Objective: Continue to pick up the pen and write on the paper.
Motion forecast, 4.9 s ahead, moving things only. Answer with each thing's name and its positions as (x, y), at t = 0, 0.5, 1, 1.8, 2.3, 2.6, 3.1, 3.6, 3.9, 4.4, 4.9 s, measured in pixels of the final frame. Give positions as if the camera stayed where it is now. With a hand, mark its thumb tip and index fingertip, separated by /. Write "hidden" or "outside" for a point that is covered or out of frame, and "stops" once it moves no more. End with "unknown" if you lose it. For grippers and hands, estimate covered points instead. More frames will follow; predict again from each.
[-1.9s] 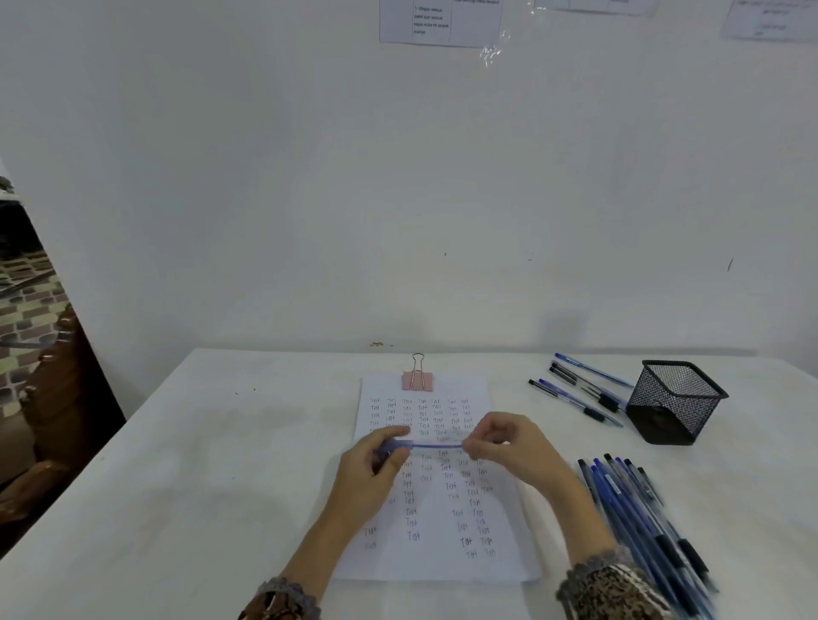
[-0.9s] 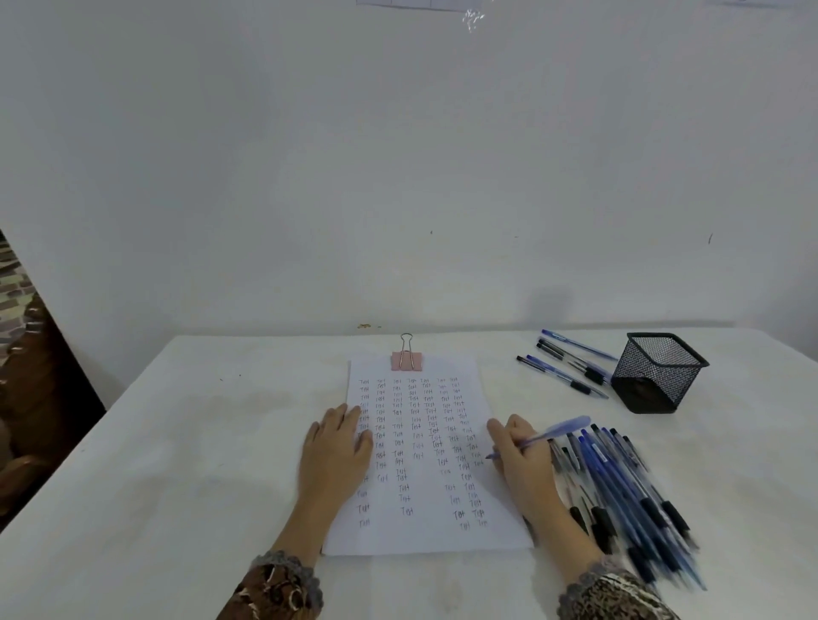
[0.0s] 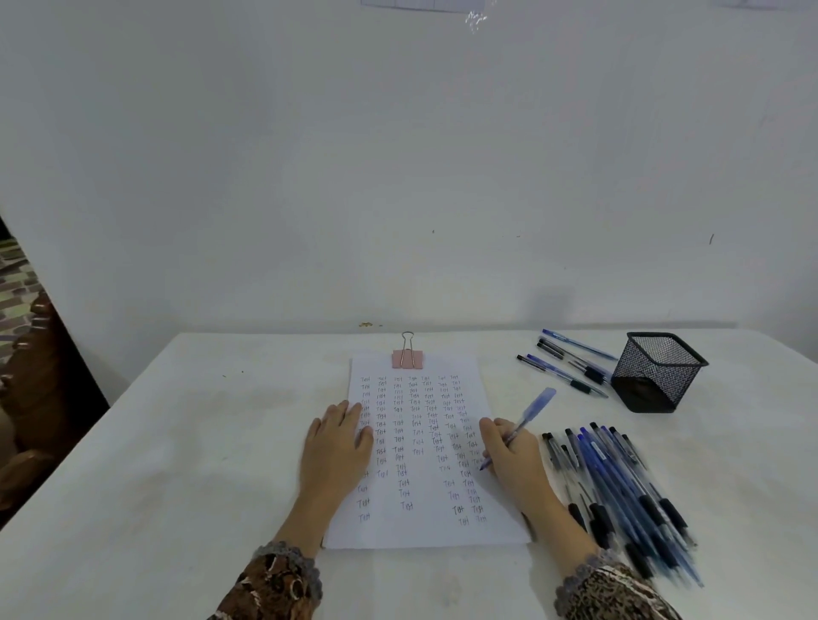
light blue capped pen: (518, 428) (517, 426) (519, 426) (430, 408) (443, 426) (494, 386) (462, 418) (447, 435) (544, 461) (546, 475) (544, 488)
left hand: (364, 421)/(356, 395) (363, 420)/(356, 394) (353, 419)/(351, 393) (394, 422)/(386, 389) (410, 418)/(412, 418) (414, 414)/(426, 411) (429, 432)/(435, 429) (428, 425)/(436, 413) (365, 411)/(356, 385) (361, 416)/(361, 392) (363, 416)/(362, 393)
right hand: (485, 422)/(491, 448) (485, 426)/(499, 451) (487, 428)/(506, 451) (424, 408)/(417, 403) (423, 417)/(466, 428) (509, 366)/(487, 380) (466, 402)/(448, 423) (468, 442)/(467, 439) (550, 457)/(551, 459) (550, 459)/(543, 446) (565, 345)/(556, 354)

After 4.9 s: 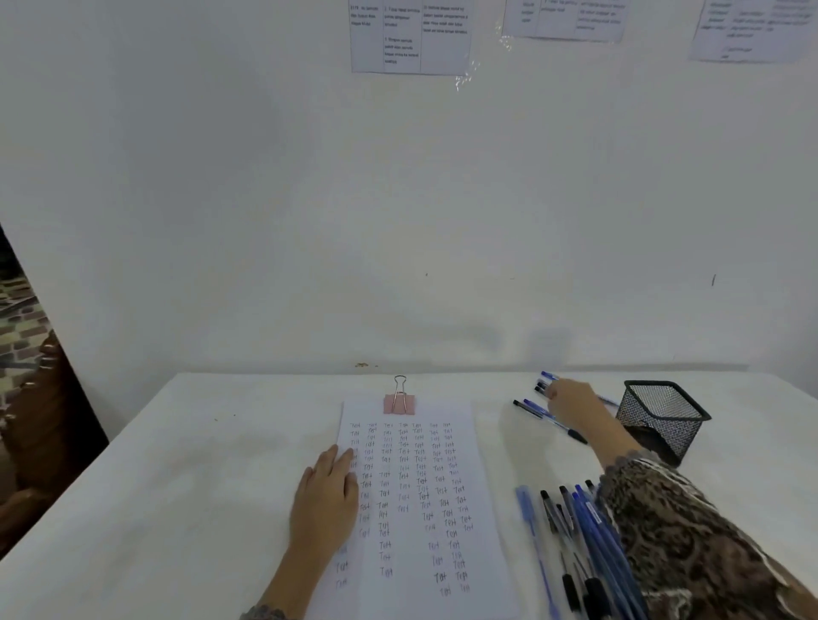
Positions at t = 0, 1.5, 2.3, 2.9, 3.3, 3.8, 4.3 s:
clear pen with black grip: (553, 423) (500, 478) (526, 493) (512, 488) (512, 488) (525, 496) (485, 450)
right hand: (559, 393)/(551, 401) (528, 454)/(480, 462) (483, 517)/(506, 515) (480, 518)/(501, 520) (481, 517)/(501, 518) (484, 512)/(506, 517) (498, 434)/(486, 424)

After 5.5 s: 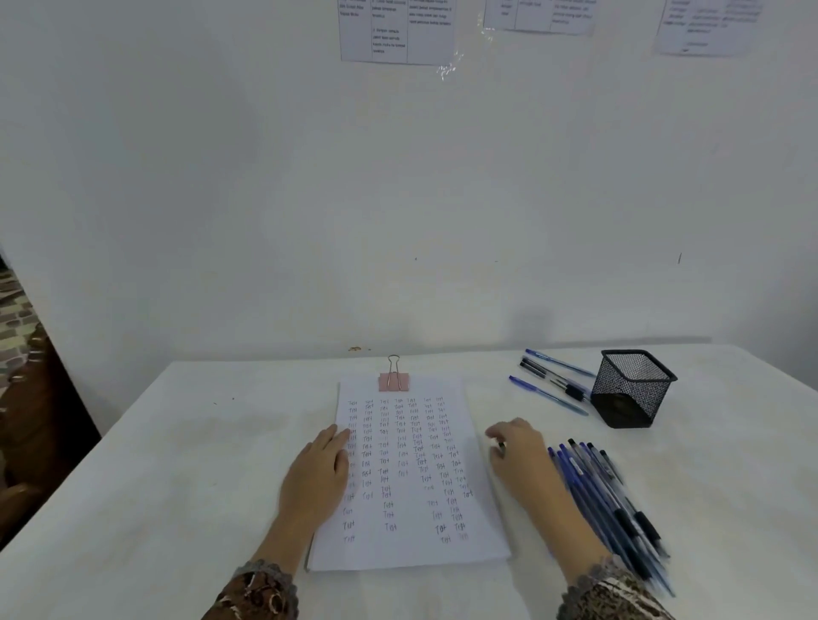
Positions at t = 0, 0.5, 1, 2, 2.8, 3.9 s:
clear pen with black grip: (504, 447) (526, 490) stops
blue retractable pen: (548, 395) (548, 395) (532, 386) (482, 429) (503, 454) (499, 451)
right hand: (496, 443)/(489, 428) (459, 446)/(451, 435) (548, 387)/(543, 384) (517, 388)/(493, 392) (468, 471)/(492, 465) (469, 470)/(490, 471)

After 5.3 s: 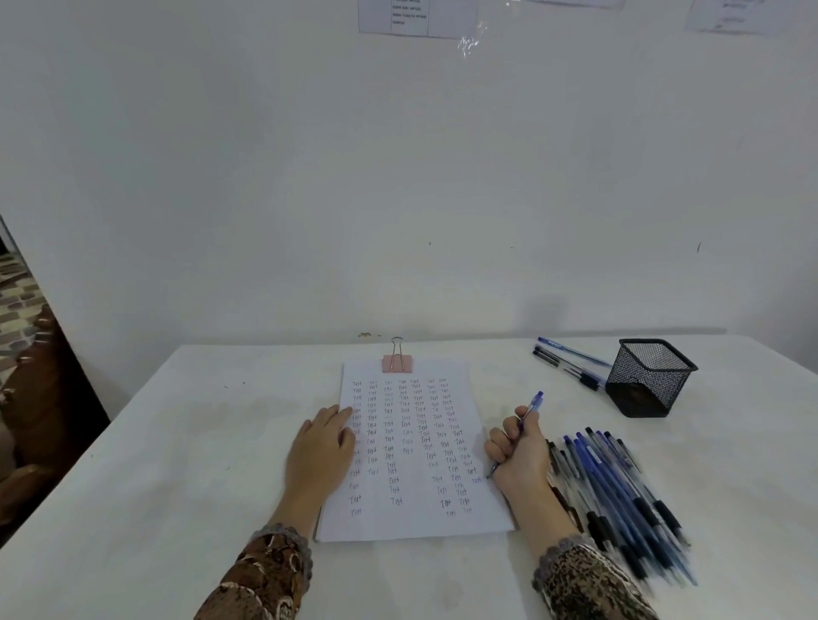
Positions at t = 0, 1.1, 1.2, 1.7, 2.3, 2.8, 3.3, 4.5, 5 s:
blue retractable pen: (516, 432) (545, 472) stops
clear pen with black grip: (570, 366) (570, 366) (570, 366) (553, 344) (510, 353) (506, 410) (523, 441) (515, 445) (524, 446)
right hand: (530, 410)/(517, 417) (570, 365)/(568, 366) (573, 368)/(571, 368) (567, 360)/(556, 360) (491, 353)/(505, 350) (553, 392)/(526, 383) (479, 440)/(491, 435) (483, 476)/(504, 477) (487, 473)/(509, 472)

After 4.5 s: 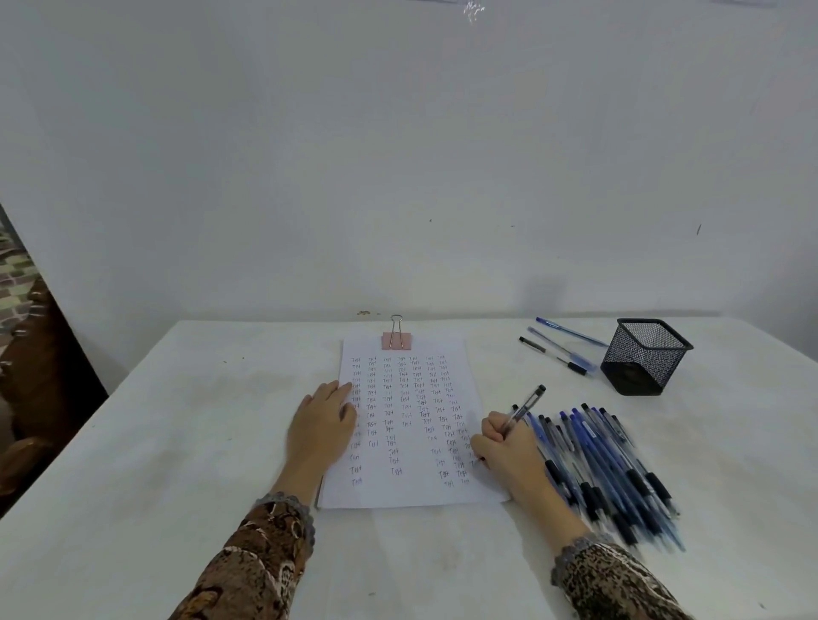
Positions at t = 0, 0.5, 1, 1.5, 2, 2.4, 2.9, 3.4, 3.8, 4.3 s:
clear pen with black grip: (514, 418) (522, 419) (524, 417) (555, 426) (534, 407) (529, 407) (562, 419) (554, 447) stops
clear pen with black grip: (555, 357) (555, 357) (555, 357) (555, 357) (555, 357) (555, 357) (555, 357) (555, 357) (541, 353) (537, 304)
right hand: (481, 448)/(502, 448) (485, 445)/(507, 443) (488, 445)/(510, 441) (503, 422)/(532, 432) (532, 391)/(524, 383) (542, 386)/(528, 389) (564, 417)/(569, 420) (570, 352)/(570, 362) (544, 353)/(544, 354) (558, 262)/(544, 300)

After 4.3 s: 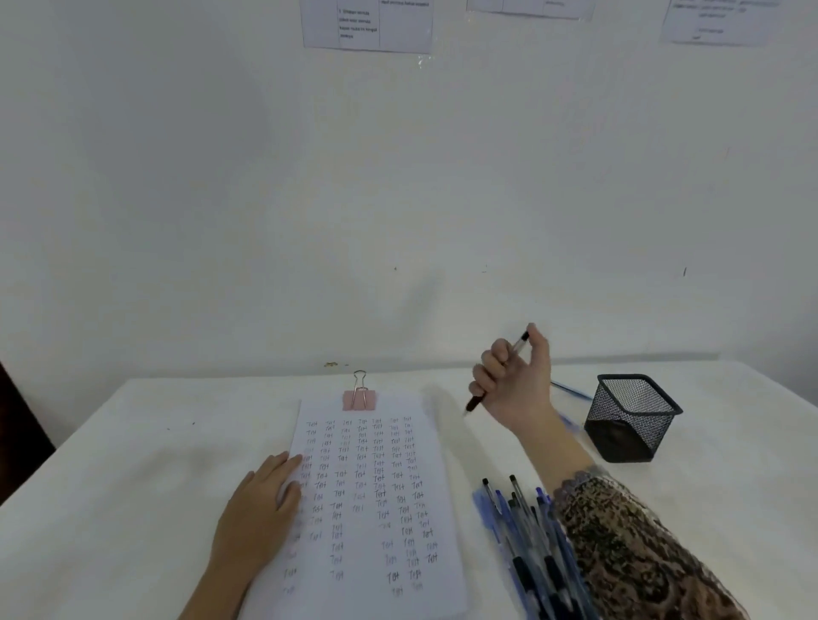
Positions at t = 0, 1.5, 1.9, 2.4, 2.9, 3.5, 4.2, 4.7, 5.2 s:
clear pen with black grip: (498, 369) (484, 520) (488, 522) (493, 519) (490, 516) (496, 506) (540, 477) (542, 504) (547, 523)
right hand: (519, 323)/(506, 365) (437, 551)/(466, 555) (442, 545)/(470, 553) (450, 539)/(475, 550) (448, 551)/(475, 553) (504, 471)/(477, 491) (535, 485)/(533, 492) (536, 510)/(542, 496) (541, 399)/(542, 403)

